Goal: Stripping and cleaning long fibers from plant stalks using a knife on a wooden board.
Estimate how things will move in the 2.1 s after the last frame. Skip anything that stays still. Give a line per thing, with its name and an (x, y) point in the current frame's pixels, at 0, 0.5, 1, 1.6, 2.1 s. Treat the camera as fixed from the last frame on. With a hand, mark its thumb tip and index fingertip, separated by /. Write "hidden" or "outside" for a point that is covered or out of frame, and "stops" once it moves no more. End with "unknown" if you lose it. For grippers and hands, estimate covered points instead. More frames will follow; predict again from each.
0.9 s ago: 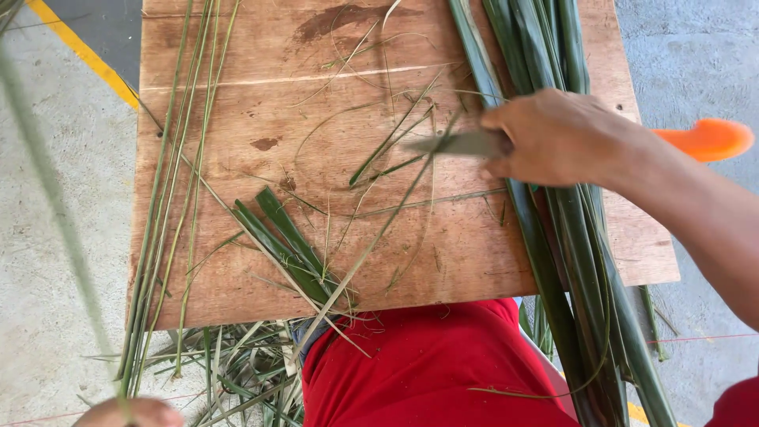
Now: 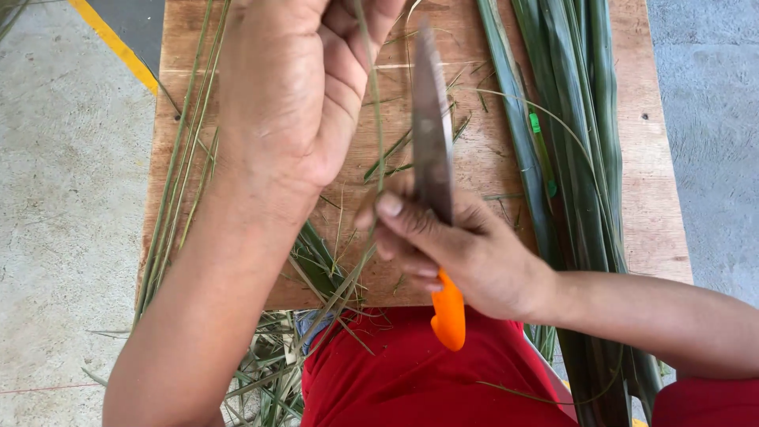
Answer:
knife with orange handle: (435, 190) (552, 116) (620, 73) (436, 246) (434, 255)
long thin green palm midrib: (378, 130) (481, 120) (464, 125) (460, 114) (456, 120)
left hand: outside (368, 291)/(387, 281) (366, 303)/(380, 290) (398, 259)/(408, 253) (392, 270)/(402, 248)

